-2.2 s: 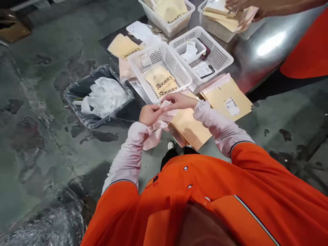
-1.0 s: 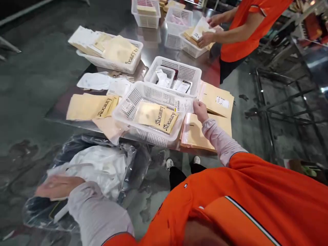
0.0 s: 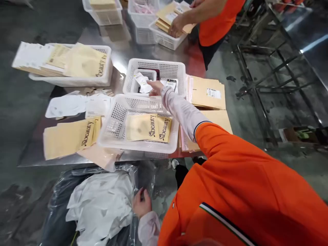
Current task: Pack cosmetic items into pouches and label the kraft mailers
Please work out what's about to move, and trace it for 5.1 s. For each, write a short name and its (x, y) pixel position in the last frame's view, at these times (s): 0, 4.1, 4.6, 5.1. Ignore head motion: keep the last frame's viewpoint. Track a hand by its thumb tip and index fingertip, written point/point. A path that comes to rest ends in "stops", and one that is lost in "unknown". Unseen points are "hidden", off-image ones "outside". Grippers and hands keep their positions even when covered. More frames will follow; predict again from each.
white basket of beauty pouches: (72, 68) (95, 61) (138, 48) (143, 43)
right hand: (144, 84)/(150, 87) (113, 55)/(113, 59) (130, 36)/(134, 40) (123, 28)/(124, 28)

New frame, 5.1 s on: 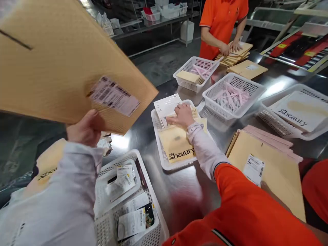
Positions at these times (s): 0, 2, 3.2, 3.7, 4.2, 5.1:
right hand: (167, 118)/(176, 113) outside (76, 174)/(81, 170) (71, 161)/(68, 163) outside outside

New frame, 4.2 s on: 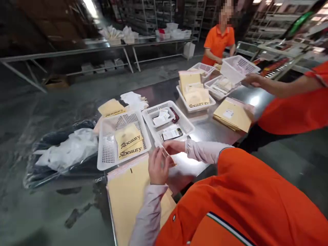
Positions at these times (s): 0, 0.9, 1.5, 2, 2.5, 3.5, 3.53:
strip of shipping labels: (166, 154) (198, 159) (212, 164) (194, 208) (192, 220) (241, 241) (242, 238)
left hand: (166, 156)/(161, 149) (181, 154)/(183, 156) (210, 156)/(205, 150) unknown
right hand: (161, 147)/(163, 147) (203, 168)/(195, 154) (212, 163)/(210, 160) (196, 208)/(190, 196) (206, 204)/(203, 203) (232, 199)/(232, 197) (232, 203)/(232, 199)

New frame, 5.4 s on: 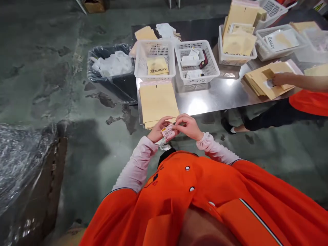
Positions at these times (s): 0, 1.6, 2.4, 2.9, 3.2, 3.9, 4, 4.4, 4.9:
strip of shipping labels: (167, 133) (171, 110) (164, 104) (162, 105) (170, 103) (185, 110) (184, 110) (181, 113) (166, 127)
white label backing strip: hidden hidden (139, 69) (154, 78) (164, 84) (188, 43) (188, 48) (159, 49) (114, 58)
kraft mailer with pink flap: (158, 102) (200, 104) stops
left hand: (174, 130)/(171, 125) (171, 99)/(169, 105) (137, 58)/(147, 62) unknown
right hand: (172, 127)/(175, 128) (203, 96)/(209, 94) (165, 86)/(167, 92) (160, 101)/(165, 101) (167, 98)/(171, 102) (189, 99)/(186, 107) (188, 100)/(185, 108) (184, 103)/(182, 110) (171, 117)/(173, 123)

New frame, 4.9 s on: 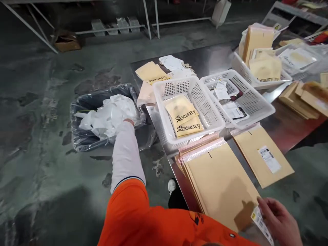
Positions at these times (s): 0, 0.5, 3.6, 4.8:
strip of shipping labels: (262, 225) (287, 236) outside hidden
white label backing strip: (126, 113) (168, 153) hidden hidden
kraft mailer with pink flap: hidden hidden (265, 197) (214, 167)
left hand: (130, 115)/(132, 116) (267, 230)/(255, 223) outside/(241, 236) unknown
right hand: (258, 199)/(259, 205) (283, 220)/(268, 199) outside/(259, 232) (220, 156)/(224, 144)

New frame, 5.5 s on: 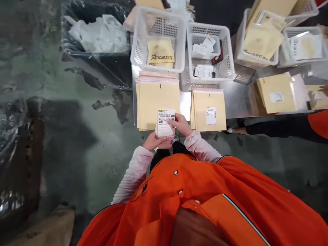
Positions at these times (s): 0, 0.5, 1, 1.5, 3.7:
strip of shipping labels: (166, 126) (157, 128) (157, 141) (160, 128) (160, 133)
kraft mailer with pink flap: (159, 101) (159, 101) (159, 102) (206, 110) hidden
kraft mailer with pink flap: hidden hidden hidden (156, 102) (205, 108)
left hand: (167, 134)/(164, 130) (163, 131)/(159, 131) (159, 151)/(158, 148) (165, 139)/(162, 134) (163, 140)/(160, 138)
right hand: (164, 122)/(164, 119) (157, 116)/(158, 117) (169, 97)/(177, 91) (216, 105)/(225, 100) (204, 105)/(217, 99)

